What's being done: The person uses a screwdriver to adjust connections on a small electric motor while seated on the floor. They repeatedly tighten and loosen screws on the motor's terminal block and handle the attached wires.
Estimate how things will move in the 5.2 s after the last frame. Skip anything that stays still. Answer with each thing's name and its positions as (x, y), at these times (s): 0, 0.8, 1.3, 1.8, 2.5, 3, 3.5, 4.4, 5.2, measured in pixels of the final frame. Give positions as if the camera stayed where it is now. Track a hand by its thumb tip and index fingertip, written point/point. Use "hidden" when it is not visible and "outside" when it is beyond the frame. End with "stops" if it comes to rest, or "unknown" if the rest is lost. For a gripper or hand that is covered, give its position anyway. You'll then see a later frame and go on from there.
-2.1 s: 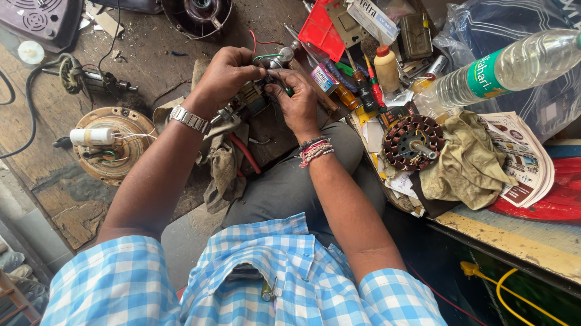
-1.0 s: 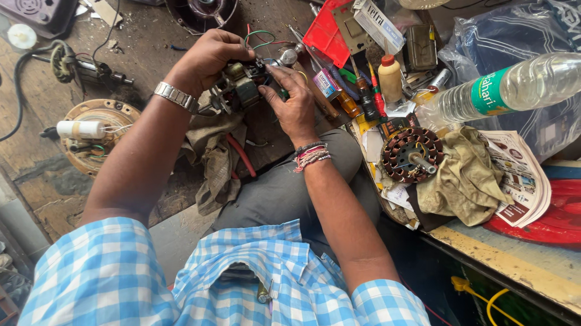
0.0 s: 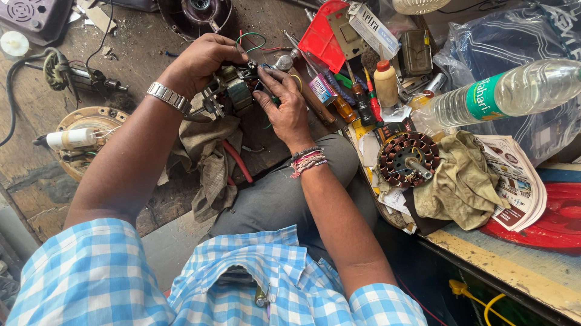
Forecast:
small electric motor with wires: (235, 89) (247, 99) (257, 109) (278, 103) (242, 82) (240, 84) (244, 87) (253, 91) (253, 92)
green-handled screwdriver: (270, 92) (285, 117) (284, 114) (303, 107) (286, 102) (279, 90) (271, 83) (270, 82) (267, 77)
left hand: (245, 56)/(247, 58) (264, 81)/(268, 79) (273, 99)/(276, 93) (285, 131)/(274, 84) (248, 49)/(239, 49) (255, 56)/(252, 56) (259, 60)/(255, 60) (267, 69)/(259, 64) (264, 65)/(257, 62)
right hand: (254, 94)/(259, 69) (281, 117)/(286, 100) (280, 114)/(282, 100) (299, 106)/(302, 97) (278, 98)/(284, 85) (272, 85)/(274, 70) (272, 91)/(274, 78) (269, 98)/(273, 81) (268, 98)/(271, 76)

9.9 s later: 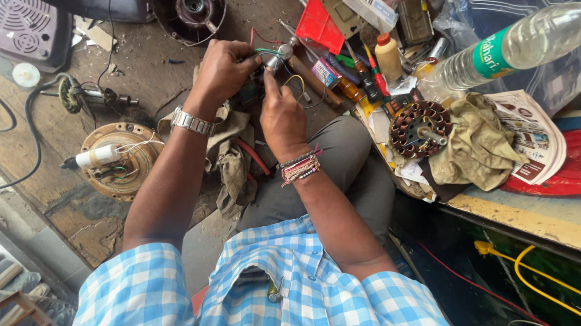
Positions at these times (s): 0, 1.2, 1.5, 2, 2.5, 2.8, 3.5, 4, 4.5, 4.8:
green-handled screwdriver: (265, 70) (297, 93) (298, 91) (300, 89) (306, 92) (307, 91) (302, 69) (287, 53) (318, 83) (322, 78)
left hand: (261, 57)/(257, 53) (259, 52)/(252, 55) (259, 52)/(255, 55) (247, 43)/(245, 47) (238, 44)/(236, 53) (242, 45)/(238, 49) (245, 47)/(240, 51) (246, 48)/(240, 51) (239, 39)/(236, 45) (236, 36)/(232, 41)
right hand: (269, 94)/(269, 67) (293, 96)/(296, 84) (293, 94)/(296, 83) (294, 92)/(296, 81) (299, 90)/(300, 86) (299, 92)/(301, 88) (284, 64)/(286, 56) (264, 55)/(268, 47) (299, 74)/(300, 70) (307, 62)/(307, 63)

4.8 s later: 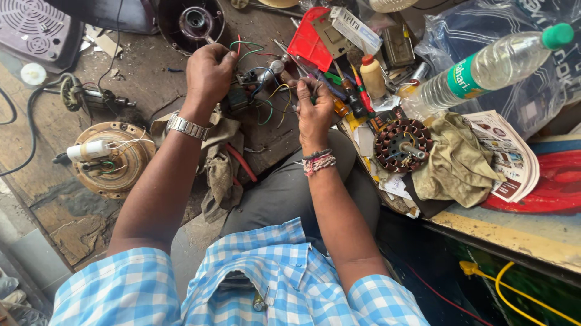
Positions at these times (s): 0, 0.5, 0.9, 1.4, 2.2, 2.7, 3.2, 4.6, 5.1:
green-handled screwdriver: (313, 94) (315, 89) (324, 88) (333, 88) (335, 87) (337, 87) (343, 90) (333, 86) (277, 98)
left hand: (235, 52)/(231, 56) (235, 53)/(232, 58) (235, 53)/(233, 58) (235, 53)/(233, 58) (234, 53)/(232, 58) (234, 52)/(231, 58) (233, 51)/(231, 57) (236, 51)/(233, 53) (246, 71)/(241, 70)
right hand: (300, 79)/(300, 80) (304, 74)/(302, 74) (317, 75)/(313, 77) (327, 77)/(322, 77) (326, 77)/(322, 77) (329, 76)/(323, 77) (341, 76)/(334, 76) (318, 74)/(320, 67) (265, 98)/(272, 82)

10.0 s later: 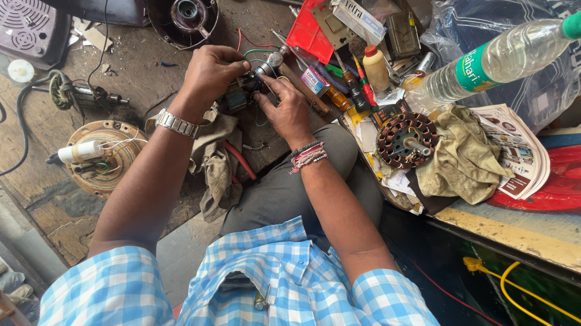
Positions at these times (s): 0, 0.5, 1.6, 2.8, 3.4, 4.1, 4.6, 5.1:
small electric motor with wires: (240, 91) (239, 92) (239, 92) (241, 90) (247, 90) (250, 95) (258, 96) (262, 95)
green-handled screwdriver: (270, 93) (270, 93) (271, 92) (293, 89) (284, 92) (301, 86) (299, 93) (303, 88)
left hand: (248, 65)/(246, 62) (247, 64)/(246, 61) (246, 68)/(246, 65) (223, 53)/(228, 47) (242, 83)/(239, 66) (268, 105)/(214, 60) (274, 109)/(224, 67) (274, 110)/(235, 72)
right hand: (256, 96)/(261, 74) (256, 95)/(261, 74) (256, 95)/(261, 74) (275, 79)/(279, 71) (272, 91)/(269, 78) (287, 78)/(288, 71) (285, 84)/(285, 78) (281, 86)/(280, 82)

